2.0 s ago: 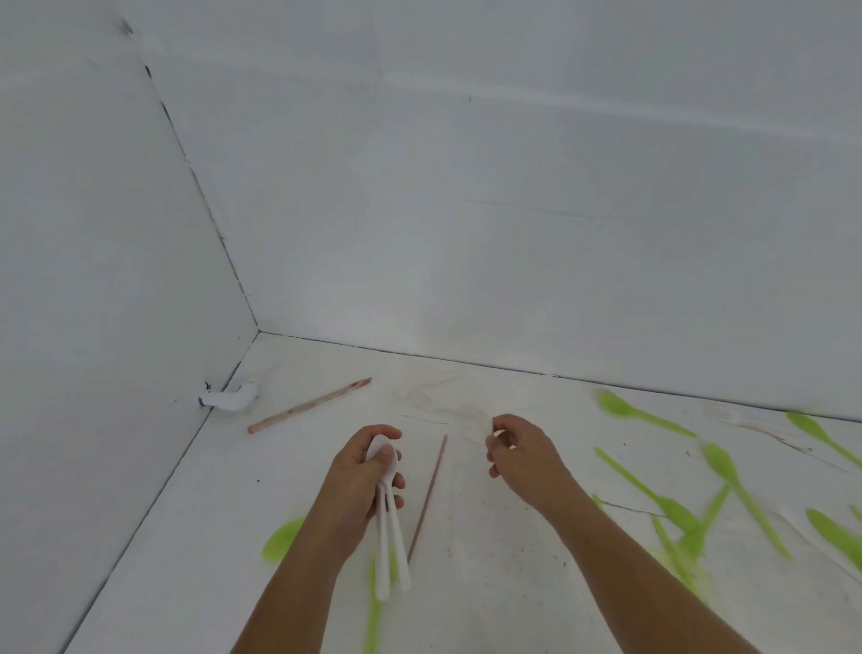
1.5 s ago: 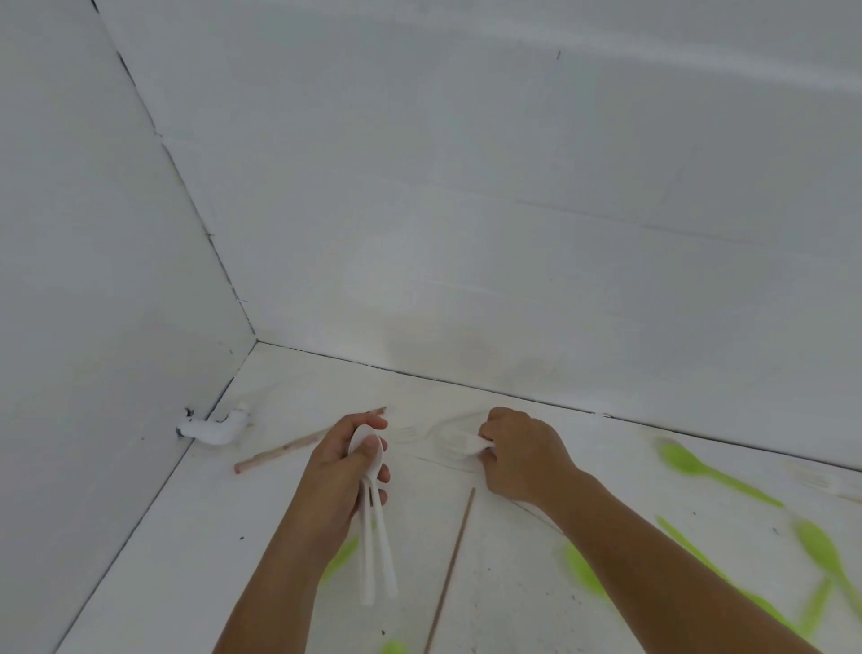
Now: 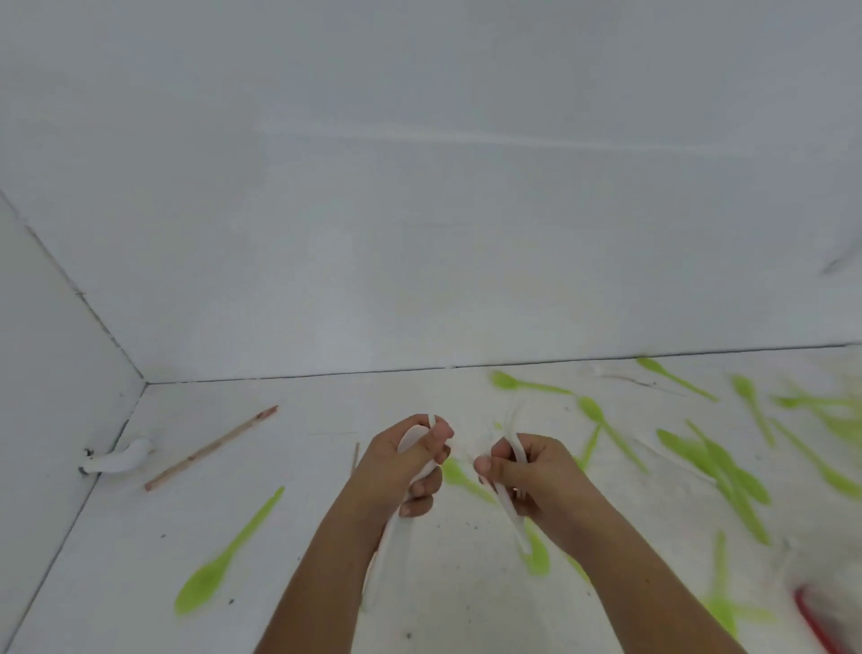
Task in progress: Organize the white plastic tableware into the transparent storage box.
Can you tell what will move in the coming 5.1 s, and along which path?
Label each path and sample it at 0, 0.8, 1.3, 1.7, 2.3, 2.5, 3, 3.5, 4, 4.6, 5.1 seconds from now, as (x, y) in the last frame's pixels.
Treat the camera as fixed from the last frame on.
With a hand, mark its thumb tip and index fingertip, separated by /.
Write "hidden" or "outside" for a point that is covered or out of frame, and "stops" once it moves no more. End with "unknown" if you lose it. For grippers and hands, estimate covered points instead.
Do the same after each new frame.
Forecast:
bunch of white plastic spoons: (397, 506) outside outside outside outside outside outside outside outside outside outside
bunch of white plastic forks: (510, 488) outside outside outside outside outside outside outside outside outside outside
left hand: (450, 424)/(448, 444) outside outside outside outside outside outside outside outside outside outside
right hand: (468, 474)/(494, 479) outside outside outside outside outside outside outside outside outside outside

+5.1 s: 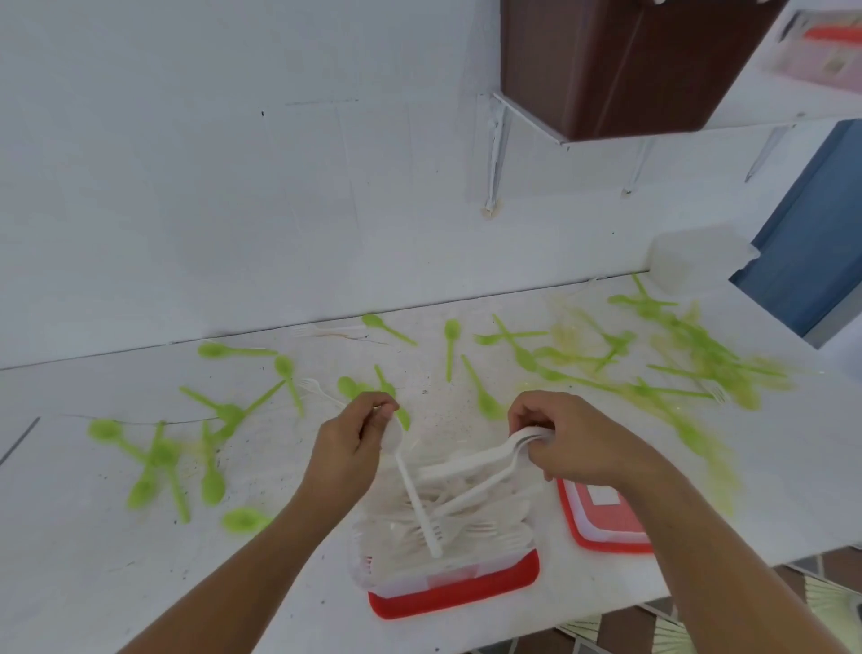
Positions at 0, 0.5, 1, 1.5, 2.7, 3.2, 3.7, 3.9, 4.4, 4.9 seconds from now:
bunch of white plastic forks: (482, 465) (457, 497) (431, 489) hidden hidden hidden hidden hidden hidden hidden
pair of white plastic forks: (323, 392) (323, 392) (323, 392) (323, 392) (375, 461) (388, 392) (448, 351) (524, 329) (760, 337) (687, 318)
bunch of white plastic cutlery: hidden hidden hidden hidden hidden (329, 325) (419, 300) (498, 335) (603, 295) (587, 280)
left hand: (383, 409)/(395, 413) (361, 430)/(360, 433) (381, 499)/(395, 481) (251, 463)/(261, 447) (324, 356)/(329, 352) (319, 333)/(325, 332) (413, 301)/(424, 301) (491, 333)/(500, 341) (619, 293)/(603, 314) (598, 289)/(578, 281)
right hand: (542, 448)/(519, 440) (482, 502)/(464, 484) (473, 492)/(460, 496) (368, 381)/(353, 377) (405, 444)/(399, 441) (419, 373)/(412, 376) (468, 346)/(461, 338) (516, 344)/(519, 334) (746, 356)/(743, 339) (700, 328)/(682, 316)

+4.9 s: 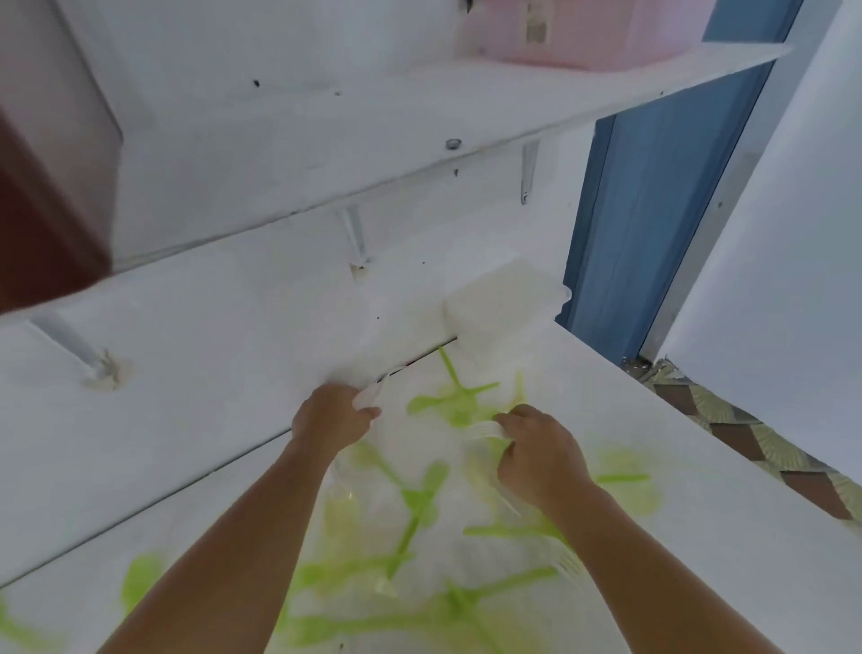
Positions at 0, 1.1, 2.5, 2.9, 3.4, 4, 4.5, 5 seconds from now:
pair of white plastic forks: (496, 434) (526, 529) (560, 554) (619, 546) outside hidden hidden hidden
bunch of white plastic cutlery: (366, 394) (224, 542) (324, 570) (396, 559) outside outside hidden hidden
left hand: (380, 406)/(357, 396) (243, 540)/(263, 521) (306, 576)/(323, 594) (370, 594)/(368, 577) outside unknown
right hand: (516, 449)/(492, 425) (494, 481)/(487, 465) (559, 578)/(532, 546) (565, 535)/(554, 532) outside outside outside outside

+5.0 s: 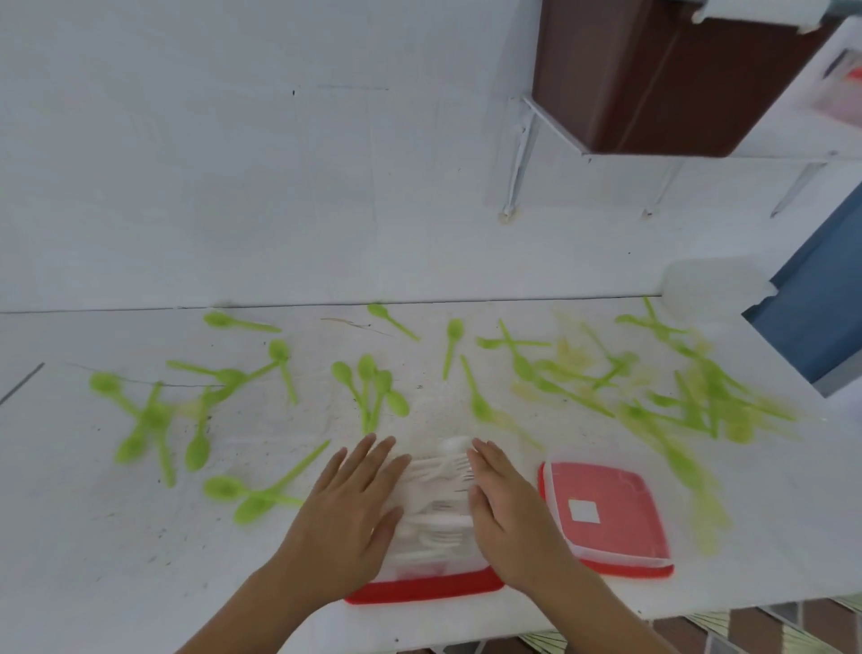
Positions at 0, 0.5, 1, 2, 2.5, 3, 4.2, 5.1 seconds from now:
large transparent storage box: (431, 523) (431, 523) (419, 516) (278, 562) (303, 536) (357, 554) (403, 580) hidden
large red lid: (428, 587) (428, 587) (428, 587) (468, 538) (474, 539) (478, 485) (410, 489) (427, 514)
left hand: (394, 505)/(403, 461) (399, 502)/(403, 456) (323, 471)/(354, 482) (173, 545)/(196, 529) (206, 531)/(229, 513) (320, 540)/(341, 511) (326, 503)/(316, 514) (359, 524)/(368, 473)
right hand: (474, 481)/(469, 438) (458, 488)/(458, 434) (500, 483)/(474, 489) (407, 623)/(418, 543) (527, 596)/(517, 615) (503, 465)/(492, 459) (483, 472)/(480, 442) (479, 490)/(484, 440)

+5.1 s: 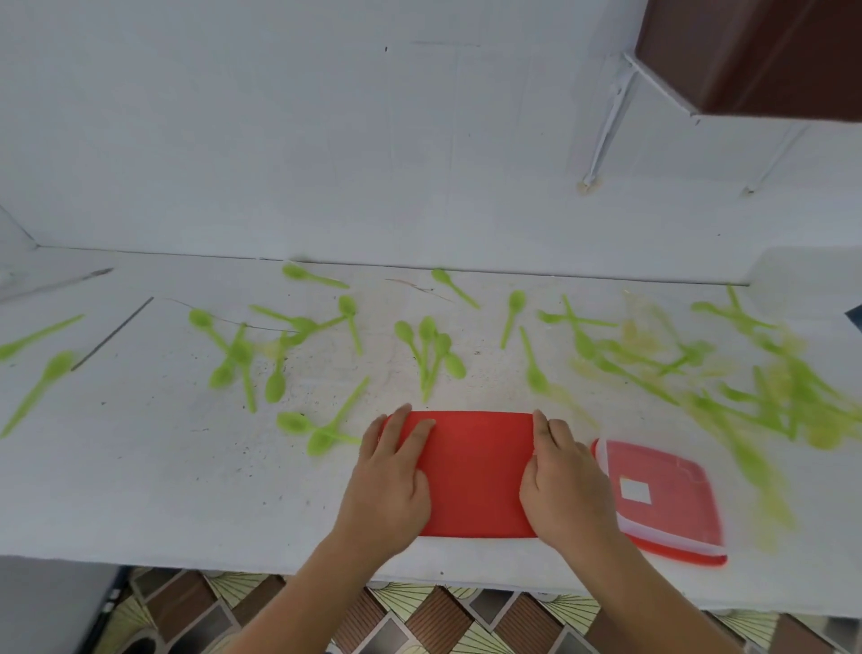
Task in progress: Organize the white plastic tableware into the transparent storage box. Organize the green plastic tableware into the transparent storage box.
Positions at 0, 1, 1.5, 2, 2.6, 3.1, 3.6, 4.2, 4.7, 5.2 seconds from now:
large transparent storage box: hidden hidden hidden (599, 557) outside outside outside outside outside outside
large red lid: (471, 473) (473, 475) (504, 452) (620, 441) outside outside outside outside hidden hidden
bunch of green plastic cutlery: hidden hidden hidden hidden hidden hidden hidden hidden (754, 391) (760, 364)
left hand: (420, 461)/(429, 420) (485, 432)/(459, 406) (478, 430)/(481, 387) (576, 403)/(587, 367) outside outside outside outside (721, 454)/(744, 443) (736, 413)/(746, 417)
right hand: (534, 451)/(542, 406) (504, 437)/(527, 393) (556, 441)/(575, 406) (689, 418)/(699, 375) outside outside outside outside (765, 397)/(761, 390) (760, 378)/(772, 374)

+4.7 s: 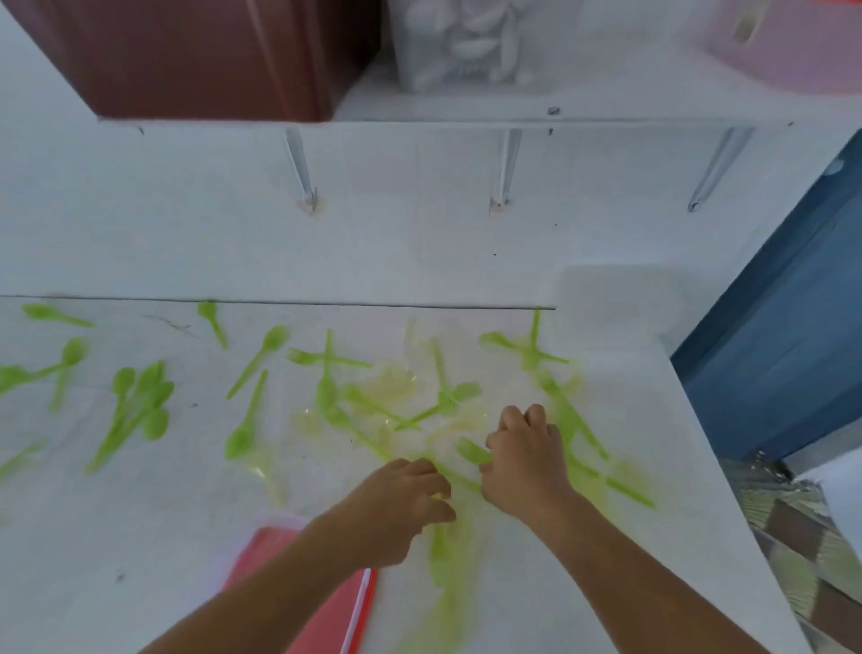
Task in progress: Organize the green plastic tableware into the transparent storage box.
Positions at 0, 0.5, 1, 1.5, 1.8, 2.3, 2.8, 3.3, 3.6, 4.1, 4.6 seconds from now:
bunch of green plastic spoons and forks: (451, 479) (444, 479) (395, 411) (373, 357) (301, 323) (301, 365) (326, 359) (246, 320) (262, 344) (235, 363) (325, 573)
bunch of green plastic cutlery: (478, 453) (482, 419) (470, 364) (462, 373) (454, 384) (409, 428) (421, 421) (481, 338) (444, 383) (471, 394) (424, 451)
left hand: (413, 540)/(443, 524) (422, 488)/(430, 495) (389, 409)/(398, 400) (378, 362)/(376, 364) (294, 338)/(293, 357) (295, 377)/(295, 379) (310, 361)/(307, 362) (245, 337)/(241, 342) (258, 367)/(247, 369) (214, 385)/(204, 393) (294, 573)/(325, 549)
right hand: (483, 462)/(492, 450) (485, 437)/(486, 434) (479, 377)/(470, 365) (467, 391)/(458, 372) (463, 391)/(454, 379) (425, 426)/(418, 423) (440, 422)/(423, 421) (478, 340)/(470, 352) (439, 399)/(447, 397) (463, 418)/(475, 428) (406, 465)/(407, 492)

